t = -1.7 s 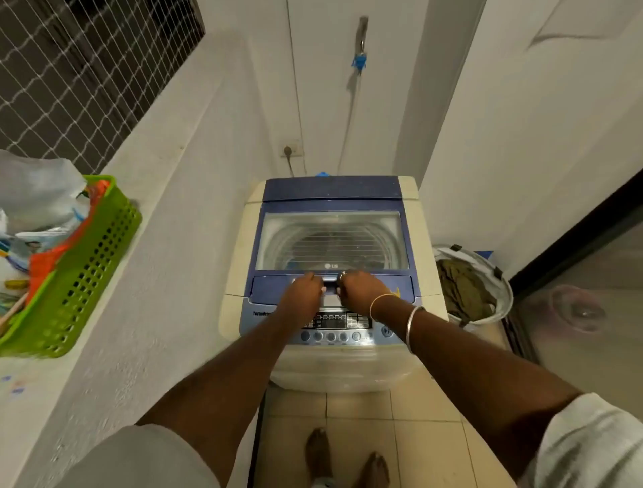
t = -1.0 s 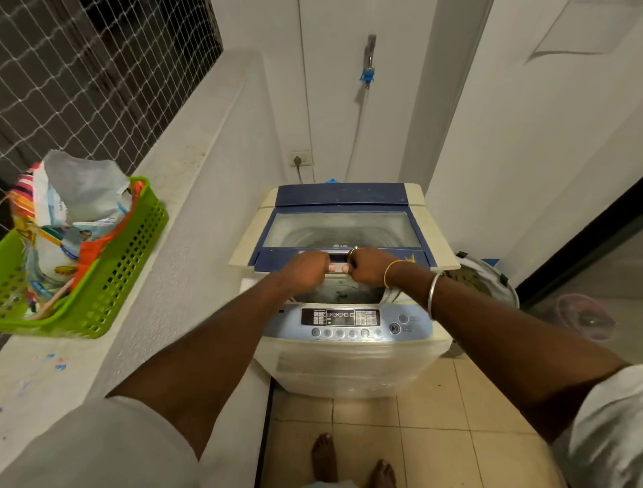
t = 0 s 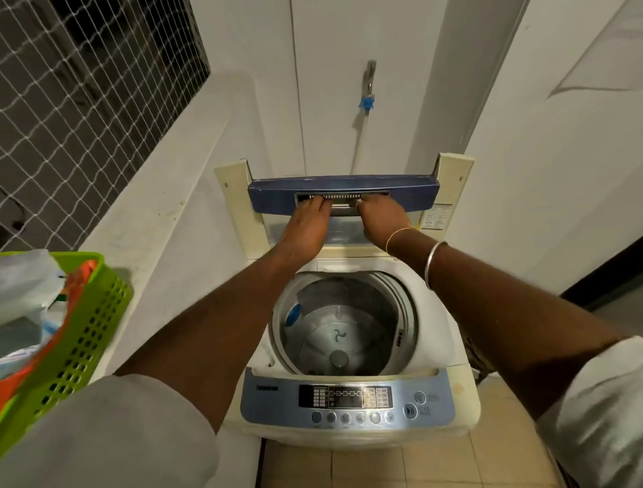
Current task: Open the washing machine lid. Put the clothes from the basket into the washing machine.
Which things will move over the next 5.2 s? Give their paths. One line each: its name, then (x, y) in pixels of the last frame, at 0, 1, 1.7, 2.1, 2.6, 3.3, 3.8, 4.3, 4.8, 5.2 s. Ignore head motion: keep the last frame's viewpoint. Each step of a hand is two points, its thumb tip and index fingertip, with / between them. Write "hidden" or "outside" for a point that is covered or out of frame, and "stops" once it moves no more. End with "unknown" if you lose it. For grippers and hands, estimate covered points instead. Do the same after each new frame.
olive-brown garment: (479, 333) (479, 333) (479, 333) (479, 333) (479, 333) (479, 333) (479, 333) (471, 328) (480, 328) (505, 300)
left hand: (320, 228)/(329, 201) (321, 238)/(333, 203) (326, 313)/(316, 289) (377, 308)/(358, 286) (500, 311)/(480, 287) (519, 315)/(504, 297) (494, 319)/(475, 303) (474, 338)/(450, 309) (470, 315)/(460, 320) (480, 284)/(480, 287)
right hand: (368, 223)/(357, 207) (374, 237)/(351, 208) (354, 316)/(360, 286) (395, 313)/(403, 283) (507, 318)/(506, 287) (523, 309)/(519, 279) (497, 323)/(485, 294) (474, 342)/(463, 308) (479, 321)/(472, 314) (495, 282)/(494, 288)

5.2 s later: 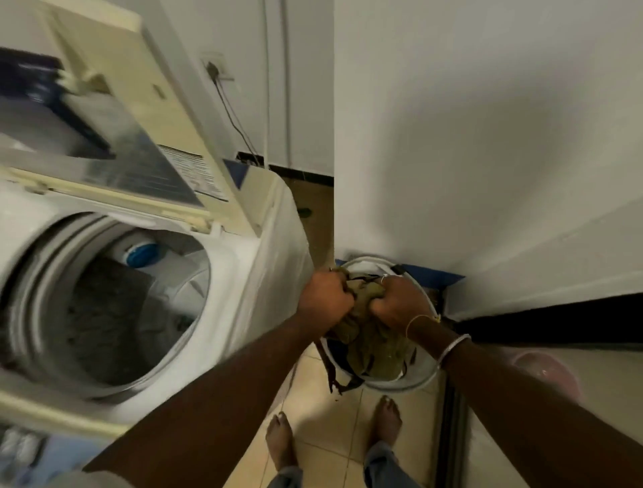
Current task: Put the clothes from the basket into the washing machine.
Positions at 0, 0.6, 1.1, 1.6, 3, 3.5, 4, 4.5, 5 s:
olive-brown garment: (367, 327) (117, 405) outside (78, 309) (58, 366) stops
gray-green shirt with white lettering: hidden (231, 487) (133, 387) (206, 340) (247, 325) (251, 338) (113, 285) (111, 269) (160, 316)
left hand: (345, 291)/(344, 295) (100, 282)/(79, 303) outside (52, 294)/(59, 286) (193, 386)/(210, 307) (182, 367)/(191, 353) outside outside (64, 314)/(66, 291)
right hand: (370, 294)/(371, 300) (139, 291)/(169, 290) outside/(20, 250) (85, 284)/(115, 263) (187, 366)/(238, 294) (190, 398)/(224, 341) outside (16, 261)/(29, 254) (99, 309)/(114, 277)

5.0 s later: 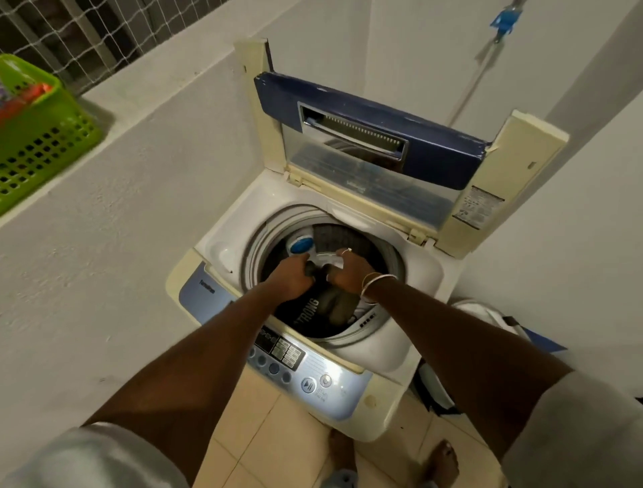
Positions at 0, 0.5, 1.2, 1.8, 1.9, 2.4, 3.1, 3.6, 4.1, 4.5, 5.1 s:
black and white patterned garment: (495, 376) (495, 376) (495, 376) (483, 353) (481, 358) (473, 368) (502, 360) (539, 350) (495, 283) (310, 219) (311, 295)
left hand: (314, 274)/(309, 258) (439, 268)/(439, 260) (521, 349)/(509, 330) (473, 356)/(473, 335) (476, 356)/(478, 335) (480, 348)/(479, 338) (499, 341)/(498, 339) (544, 333)/(545, 325) (511, 269)/(505, 245) (291, 185)/(286, 166) (283, 275)/(295, 258)
right hand: (330, 277)/(336, 258) (446, 277)/(452, 272) (546, 334)/(549, 316) (482, 360)/(493, 348) (480, 360)/(496, 349) (480, 357)/(495, 352) (519, 354)/(525, 347) (565, 344)/(575, 345) (536, 292)/(561, 288) (303, 193)/(328, 182) (312, 283)/(331, 272)

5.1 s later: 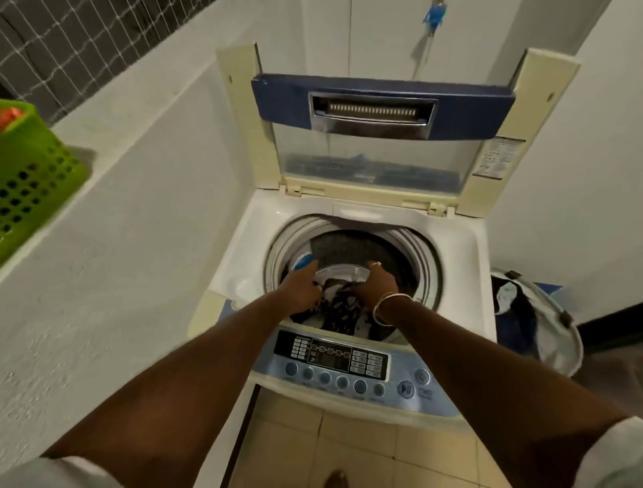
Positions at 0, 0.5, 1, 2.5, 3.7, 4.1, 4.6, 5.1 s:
navy blue garment: (514, 330) (514, 330) (514, 330) (492, 350) (555, 302) (613, 287) (472, 203) (344, 261)
left hand: (319, 287)/(323, 267) (403, 258)/(406, 252) (620, 277)/(619, 270) (490, 350)/(476, 333) (555, 291)/(551, 276) (607, 276)/(610, 257) (462, 182)/(459, 149) (328, 276)/(318, 257)
right hand: (351, 287)/(363, 270) (418, 262)/(417, 257) (632, 275)/(619, 270) (500, 342)/(495, 327) (591, 281)/(583, 275) outside (547, 133)/(555, 131) (370, 255)/(369, 244)

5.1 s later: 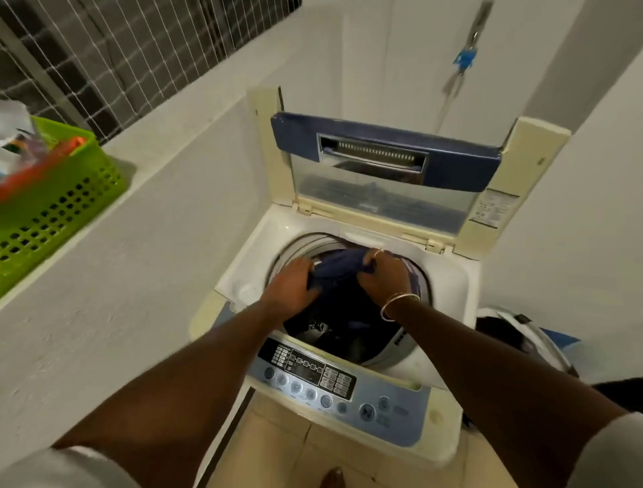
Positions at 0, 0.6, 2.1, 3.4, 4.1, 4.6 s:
navy blue garment: (340, 282) (351, 314) (344, 313) stops
black trousers: (499, 332) (499, 332) (499, 332) (503, 347) (560, 352) outside
left hand: (318, 295)/(313, 275) (350, 304)/(345, 293) (518, 364)/(501, 342) (487, 344)/(486, 347) (543, 327)/(532, 325) (629, 326)/(601, 316)
right hand: (360, 281)/(362, 269) (371, 308)/(378, 286) (537, 364)/(531, 333) (506, 349)/(510, 354) (572, 332)/(575, 330) outside

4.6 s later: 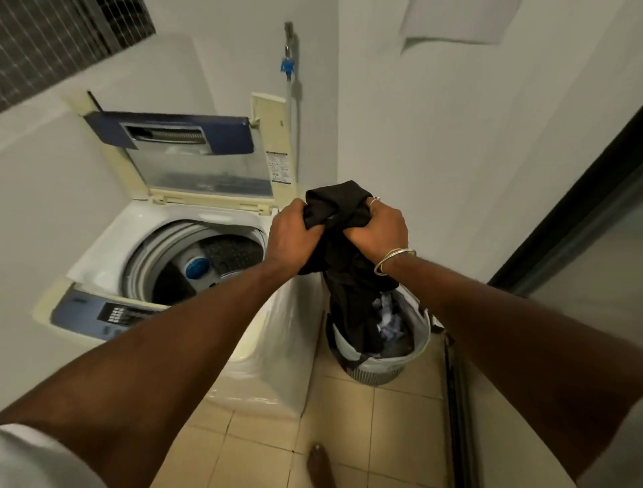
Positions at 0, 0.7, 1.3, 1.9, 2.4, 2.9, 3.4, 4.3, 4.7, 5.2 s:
black trousers: (344, 252) (116, 157) (156, 250) (215, 283) (243, 283) (261, 283) (210, 252) (168, 265) (208, 270) (249, 262)
left hand: (318, 217)/(305, 216) outside (122, 217)/(121, 209) (179, 270)/(179, 253) (229, 298)/(261, 240) (249, 285)/(267, 263) (210, 221)/(215, 216) (150, 240)/(152, 223) (187, 280)/(195, 255) (252, 282)/(265, 233)
right hand: (344, 221)/(351, 213) (25, 12)/outside (142, 214)/(163, 198) (192, 257)/(211, 236) (239, 259)/(271, 222) (262, 274)/(282, 250) (222, 216)/(231, 210) (160, 237)/(176, 222) (214, 262)/(223, 238) (266, 273)/(280, 226)

